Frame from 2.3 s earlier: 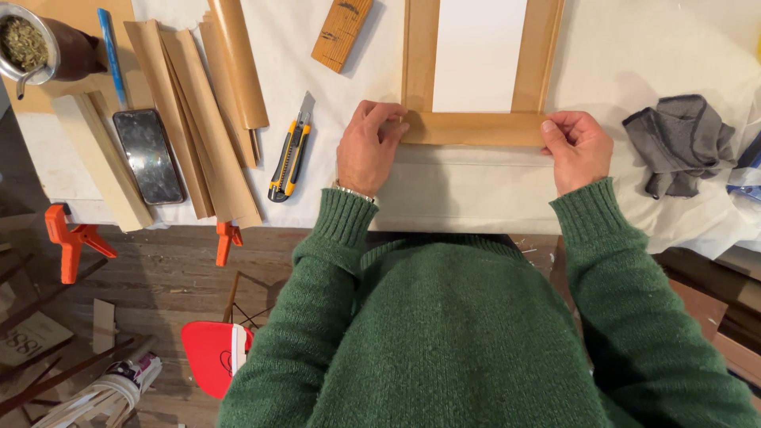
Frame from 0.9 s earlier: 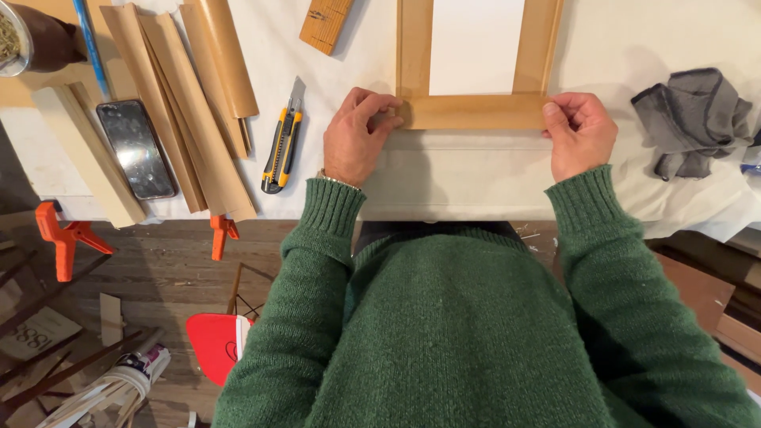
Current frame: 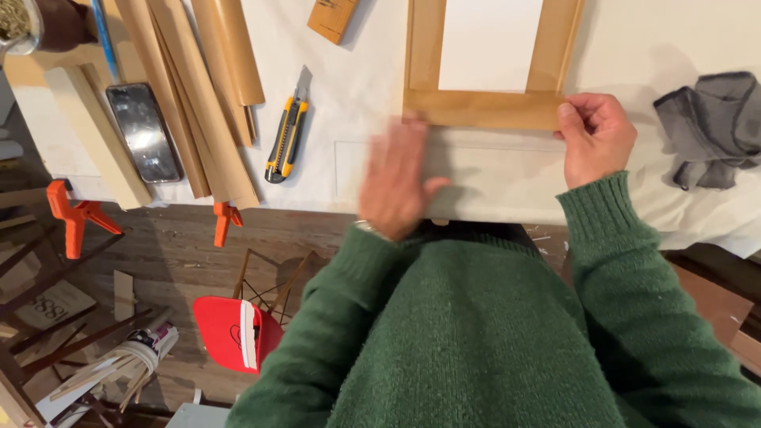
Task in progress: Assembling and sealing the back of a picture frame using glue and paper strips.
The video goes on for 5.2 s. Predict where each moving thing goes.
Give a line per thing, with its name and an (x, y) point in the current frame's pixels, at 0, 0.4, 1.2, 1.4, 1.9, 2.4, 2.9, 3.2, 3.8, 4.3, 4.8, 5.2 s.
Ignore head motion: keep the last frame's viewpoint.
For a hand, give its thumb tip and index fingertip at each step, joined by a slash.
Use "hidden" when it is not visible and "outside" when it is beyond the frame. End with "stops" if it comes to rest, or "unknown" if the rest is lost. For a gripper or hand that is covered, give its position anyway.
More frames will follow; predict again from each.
brown paper strip: (484, 109) (481, 108) (482, 108) (484, 110) (485, 112) (483, 112) (480, 110) (476, 110) (462, 149) (487, 113) stops
left hand: (449, 184)/(413, 123) (439, 182)/(403, 126) (405, 92)/(391, 96) (410, 95)/(402, 106) (412, 95)/(405, 110) (410, 92)/(407, 107) (399, 106)/(392, 112) (418, 142)/(401, 99) (392, 129)/(396, 122) (411, 116)/(398, 82) (409, 123)/(397, 86) (409, 121)/(402, 90)
right hand: (564, 106)/(569, 104) (559, 105)/(565, 101) (561, 107)/(564, 107) (562, 106)/(565, 107) (565, 105)/(568, 107) (566, 105)/(569, 107) (563, 103)/(566, 104) (558, 110)/(565, 109) (534, 194)/(542, 192) (554, 123)/(573, 110) (549, 122)/(573, 107) (548, 123)/(571, 110)

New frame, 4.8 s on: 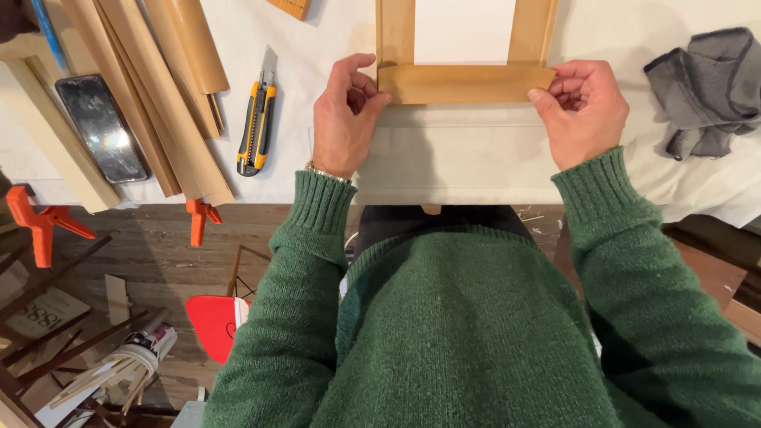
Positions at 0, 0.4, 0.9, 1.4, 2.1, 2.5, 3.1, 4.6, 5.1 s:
brown paper strip: (465, 84) (464, 82) (465, 82) (463, 84) (466, 80) (468, 80) (465, 82) (450, 77) (450, 77)
gray cloth: (708, 90) (708, 90) (708, 90) (708, 90) (708, 90) (708, 90) (708, 90) (708, 90) (684, 79)
left hand: (386, 99)/(370, 59) (385, 97)/(375, 63) (386, 97)/(374, 66) (374, 94)/(347, 57) (382, 75)/(347, 57) (356, 60)/(336, 56) (526, 190)/(511, 119) (602, 223)/(622, 161) (468, 143)/(466, 140)
right hand: (534, 90)/(559, 72) (533, 91)/(557, 76) (535, 89)/(558, 75) (533, 91)/(556, 76) (537, 91)/(560, 75) (537, 90)/(559, 76) (535, 89)/(556, 69) (631, 89)/(654, 71) (668, 98)/outside

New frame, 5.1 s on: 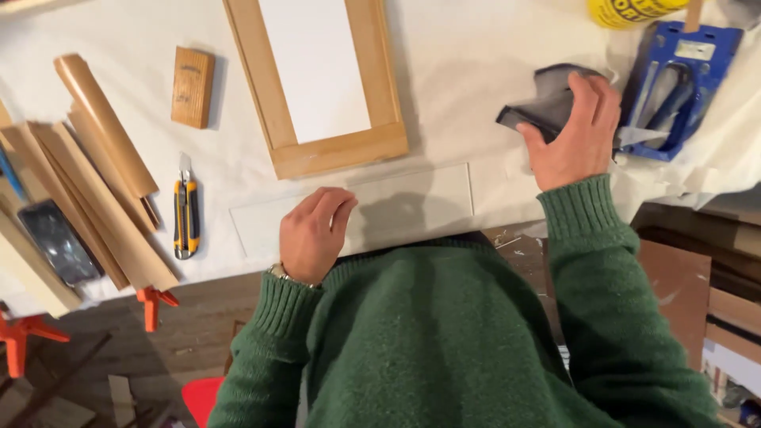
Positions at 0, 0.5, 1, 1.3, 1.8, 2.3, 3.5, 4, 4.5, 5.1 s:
gray cloth: (553, 105) (534, 112) (543, 123) (449, 192) (397, 223) (396, 210) (413, 145) (330, 165) (377, 143) (327, 181)
left hand: (353, 201)/(350, 199) (346, 218)/(341, 219) (332, 219)/(328, 215) (382, 252)/(383, 198) (363, 258)/(351, 227) (311, 238)/(316, 237) (243, 108)/(251, 129) (242, 105)/(250, 128) (246, 108)/(256, 128) (252, 107)/(258, 128)
right hand: (526, 128)/(575, 83) (538, 132)/(561, 118) (547, 144)/(575, 119) (453, 223)/(463, 185) (394, 244)/(393, 213) (359, 216)/(366, 191) (351, 155)/(364, 142) (305, 159)/(316, 140) (317, 155)/(326, 136) (278, 184)/(280, 168)

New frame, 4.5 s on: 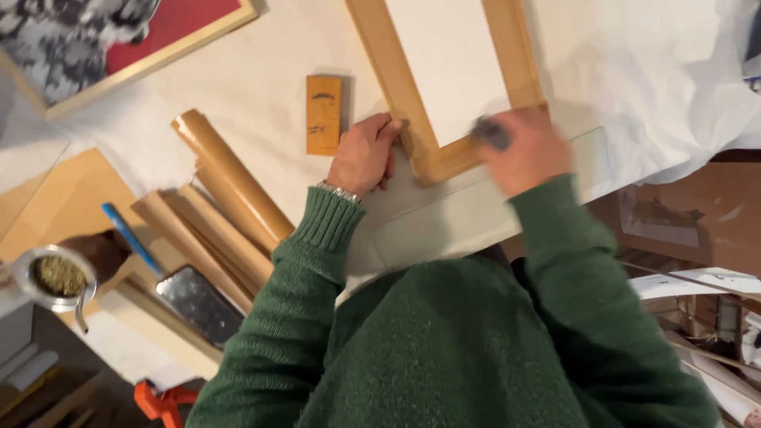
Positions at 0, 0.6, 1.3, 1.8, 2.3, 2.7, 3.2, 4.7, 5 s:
gray cloth: (490, 132) (437, 183) (559, 122) (561, 115) (581, 120) (591, 108) (575, 139) (747, 112) outside
left hand: (399, 120)/(402, 139) (402, 119)/(402, 139) (399, 120)/(401, 138) (406, 119)/(409, 138) (405, 120)/(410, 140) (404, 120)/(407, 144) (406, 121)/(409, 144) (388, 155)/(398, 158) (435, 183)/(443, 184)
right hand: (467, 156)/(474, 134) (435, 194)/(436, 177) (519, 149)/(526, 127) (553, 119)/(567, 110) (567, 122)/(579, 106) (575, 125)/(583, 106) (560, 145)/(565, 132) (721, 113)/(760, 81) outside

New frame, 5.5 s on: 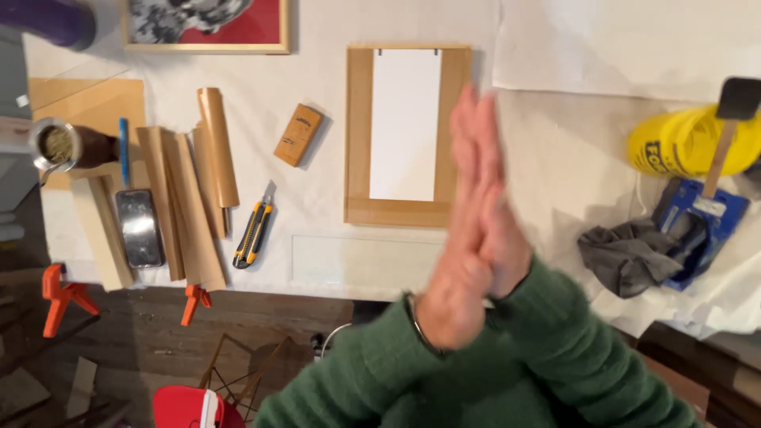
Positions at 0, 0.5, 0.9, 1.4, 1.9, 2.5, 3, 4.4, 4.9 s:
brown paper strip: (398, 213) (398, 213) (398, 213) (398, 213) (435, 183) (402, 111) (375, 49) stops
wooden picture frame with white backing: (404, 128) (404, 128) (404, 128) (374, 119) (382, 122) (380, 125) (375, 132) (351, 149) (351, 149)
left hand: (463, 251)/(474, 161) (353, 173)/(391, 95) (336, 150)/(389, 116) (374, 5)/outside (353, 23)/outside (320, 208)/(320, 214) (343, 228)/(345, 229) (148, 319)/(164, 327) (122, 326)/(138, 328)
right hand: (489, 200)/(486, 110) (374, 229)/(380, 146) (553, 122)/(491, 137) (443, 183)/(404, 206) (476, 175)/(434, 195) (360, 14)/(403, 75) (411, 50)/(410, 78) outside/(142, 415) (208, 222)/(191, 194)

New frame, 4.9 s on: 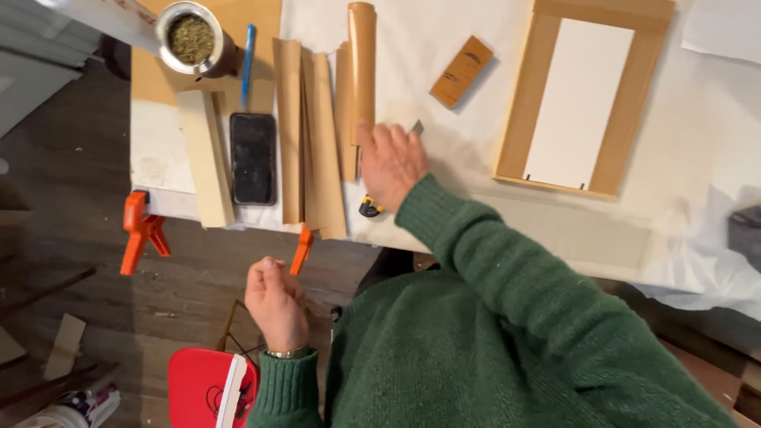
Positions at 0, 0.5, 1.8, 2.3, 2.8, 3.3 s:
curled brown paper strip: (363, 74) (357, 76) (365, 100) (477, 198) (516, 226) (504, 223)
left hand: (265, 261)/(279, 266) (269, 253)/(283, 260) (284, 225)/(297, 232) (400, 207)/(410, 191) (462, 210)/(463, 210) (470, 208)/(456, 209)
right hand: (372, 160)/(363, 124) (366, 127)/(363, 124) (375, 160)/(376, 135) (572, 211)/(531, 204) (596, 254)/(580, 226) (647, 240)/(649, 232)

